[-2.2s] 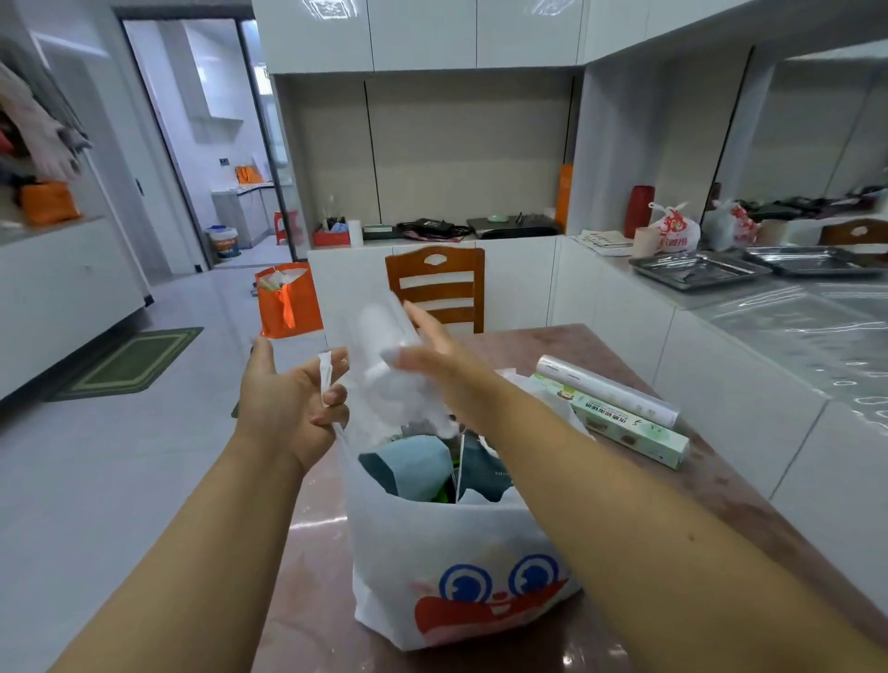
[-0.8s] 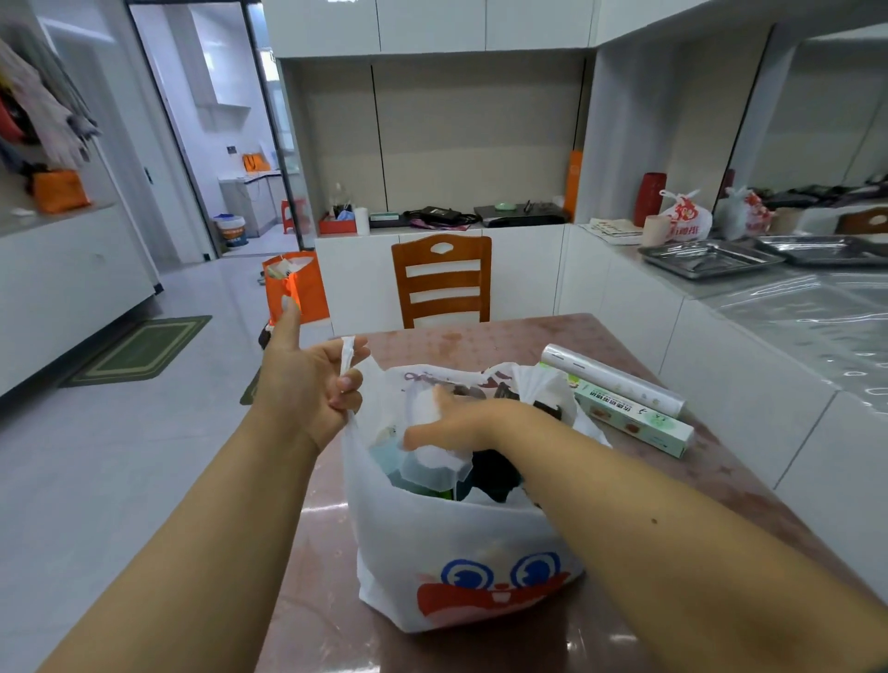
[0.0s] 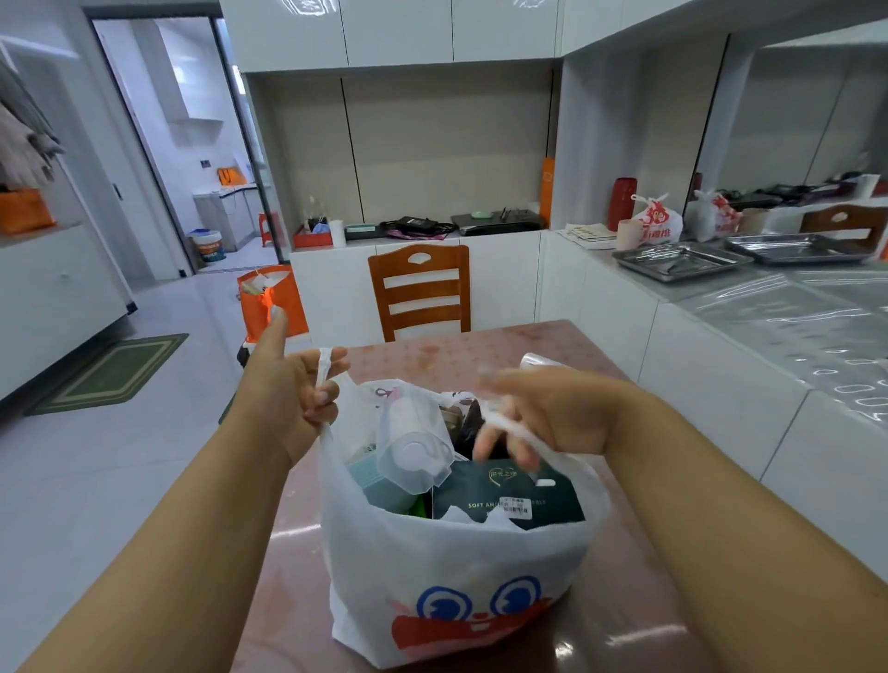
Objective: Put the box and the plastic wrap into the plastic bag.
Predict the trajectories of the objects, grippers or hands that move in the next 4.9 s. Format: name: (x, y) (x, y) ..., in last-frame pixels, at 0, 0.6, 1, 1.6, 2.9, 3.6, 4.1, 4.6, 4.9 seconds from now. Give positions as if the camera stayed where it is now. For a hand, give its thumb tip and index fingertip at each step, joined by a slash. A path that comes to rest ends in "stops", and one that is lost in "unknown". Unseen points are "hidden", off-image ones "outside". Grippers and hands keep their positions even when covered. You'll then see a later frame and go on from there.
white plastic bag with cartoon face: (458, 548) (453, 460) (451, 478) (436, 462) (436, 462) (436, 462) (436, 462) (456, 472) (449, 471)
long green box: (595, 418) (595, 418) (595, 418) (595, 418) (583, 417) (597, 409) (620, 235) (459, 214) (420, 269)
plastic wrap roll: (538, 362) (538, 362) (538, 362) (538, 362) (574, 374) (593, 354) (664, 204) (505, 185) (447, 243)
left hand: (281, 311)/(352, 353) (273, 245)/(356, 278) (336, 302)/(366, 333) (419, 254)/(441, 259) (567, 400)/(588, 407) (564, 408)/(582, 418) (567, 333)/(595, 337) (391, 347)/(358, 346) (336, 328)/(352, 333)
right hand: (473, 366)/(469, 403) (648, 200)/(582, 199) (554, 266)/(525, 292) (583, 264)/(559, 291) (581, 393)/(591, 388) (586, 401)/(599, 366) (606, 246)/(616, 209) (445, 238)/(470, 186) (409, 281)/(414, 235)

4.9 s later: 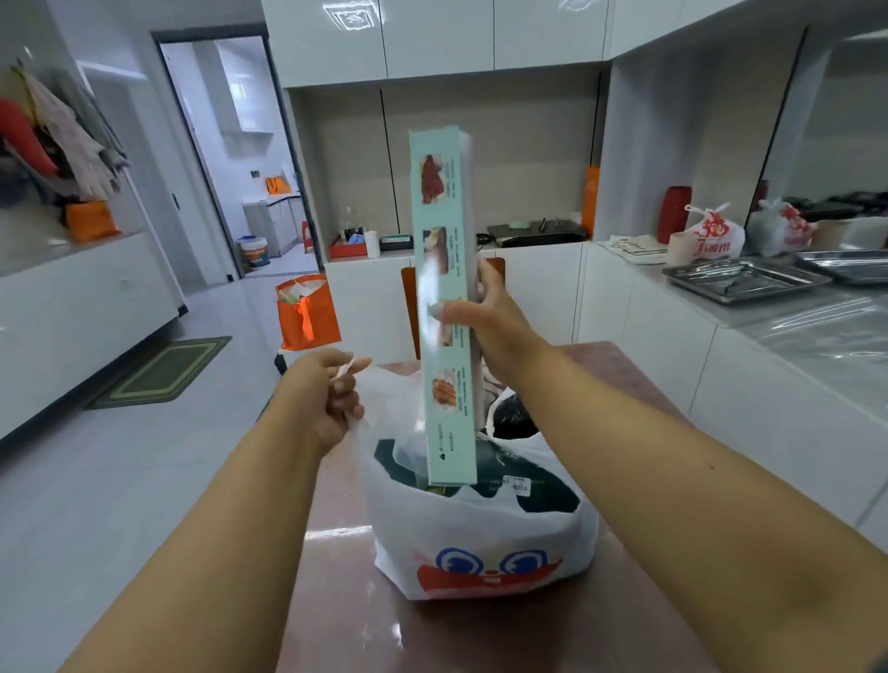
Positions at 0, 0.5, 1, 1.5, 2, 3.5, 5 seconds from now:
long green box: (444, 305) (473, 389) (469, 427) (487, 433) (502, 457) (482, 448) (499, 463)
plastic wrap roll: (473, 284) (454, 332) (441, 378) (462, 390) (471, 418) (452, 412) (457, 423)
left hand: (352, 364)/(370, 369) (327, 329)/(356, 350) (388, 336)/(374, 338) (382, 310)/(376, 345) (336, 335)/(360, 354) (324, 330)/(360, 349) (466, 497)/(457, 397)
right hand: (431, 319)/(440, 265) (476, 411)/(457, 316) (483, 452)/(439, 363) (498, 454)/(457, 381) (520, 473)/(452, 420) (499, 457)/(448, 404) (520, 317)/(502, 378)

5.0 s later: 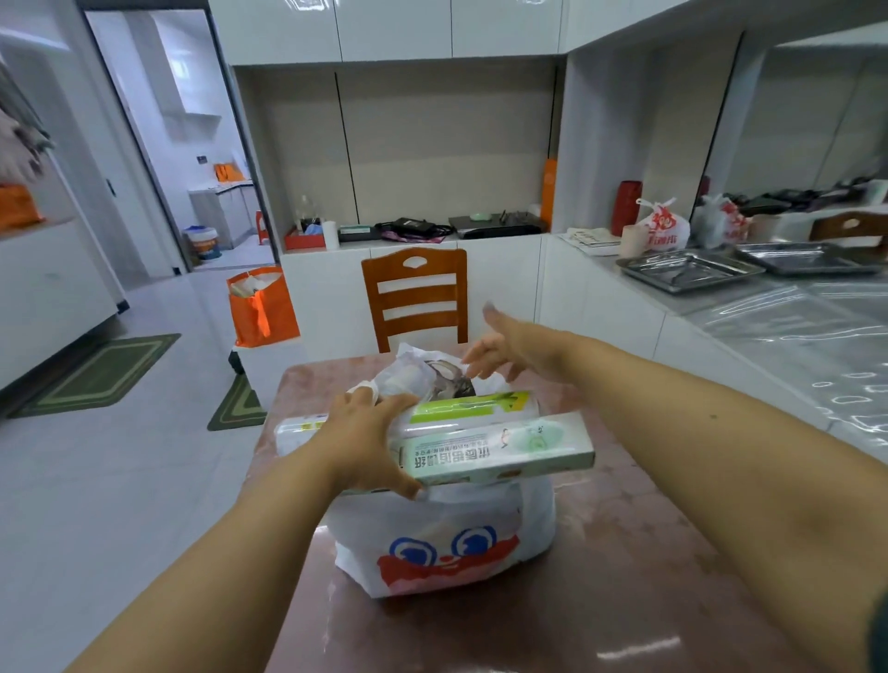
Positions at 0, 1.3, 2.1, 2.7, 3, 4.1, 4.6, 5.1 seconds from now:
white plastic bag with cartoon face: (444, 506) (457, 487) (458, 478) (444, 475) (450, 470) (486, 487) (479, 487) (455, 502)
long green box: (458, 455) (451, 405) (460, 410) (450, 402) (450, 402) (499, 425) (490, 425) (501, 417)
plastic wrap roll: (416, 416) (418, 382) (410, 398) (398, 391) (398, 391) (398, 391) (398, 391) (362, 405)
left hand: (427, 491)/(417, 390) (415, 447)/(391, 377) (470, 397)/(421, 374) (368, 315)/(382, 337) (332, 287)/(360, 306) (358, 302)/(385, 325) (353, 311)/(370, 334) (323, 386)/(319, 390)
right hand: (478, 307)/(462, 370) (527, 286)/(559, 336) (505, 347)/(555, 363) (496, 328)/(521, 328) (521, 295)/(526, 277) (604, 360)/(606, 379) (626, 318)/(641, 346) (354, 423)/(379, 396)

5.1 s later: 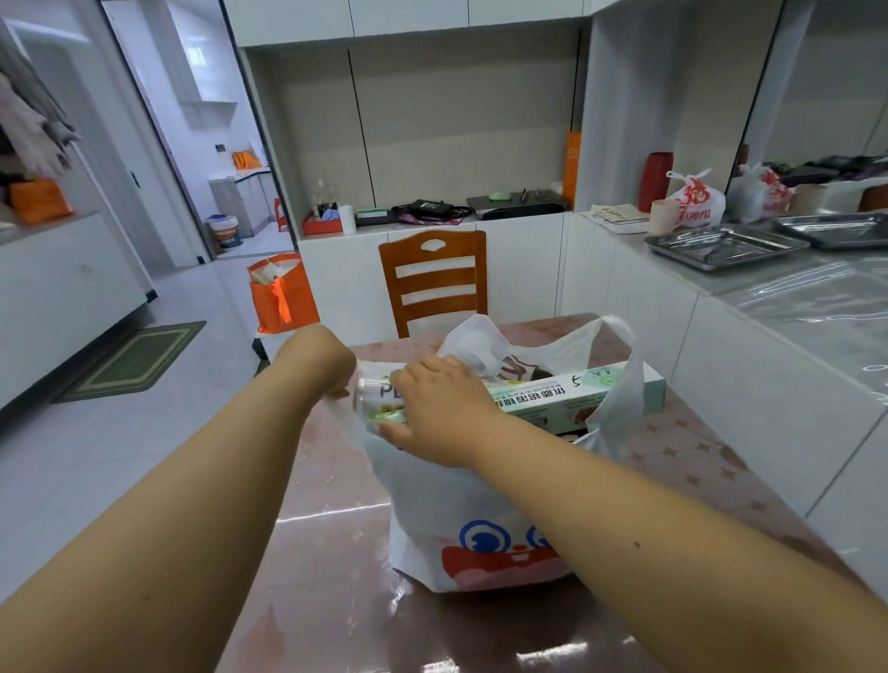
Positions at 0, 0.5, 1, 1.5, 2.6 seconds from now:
white plastic bag with cartoon face: (479, 493) (476, 488) (475, 483) (499, 477) (498, 478)
long green box: (527, 405) (532, 403) (543, 402) (504, 415) (504, 415)
plastic wrap roll: (382, 393) (386, 393) (396, 384) (454, 384) (454, 384)
left hand: (341, 374)/(338, 378) (358, 351)/(357, 354) (374, 328)/(366, 332) (382, 316)/(369, 328) (352, 357)/(310, 367)
right hand: (374, 412)/(399, 384) (380, 419)/(384, 378) (377, 395)/(400, 378) (604, 331)/(660, 305) (598, 287)/(599, 291)

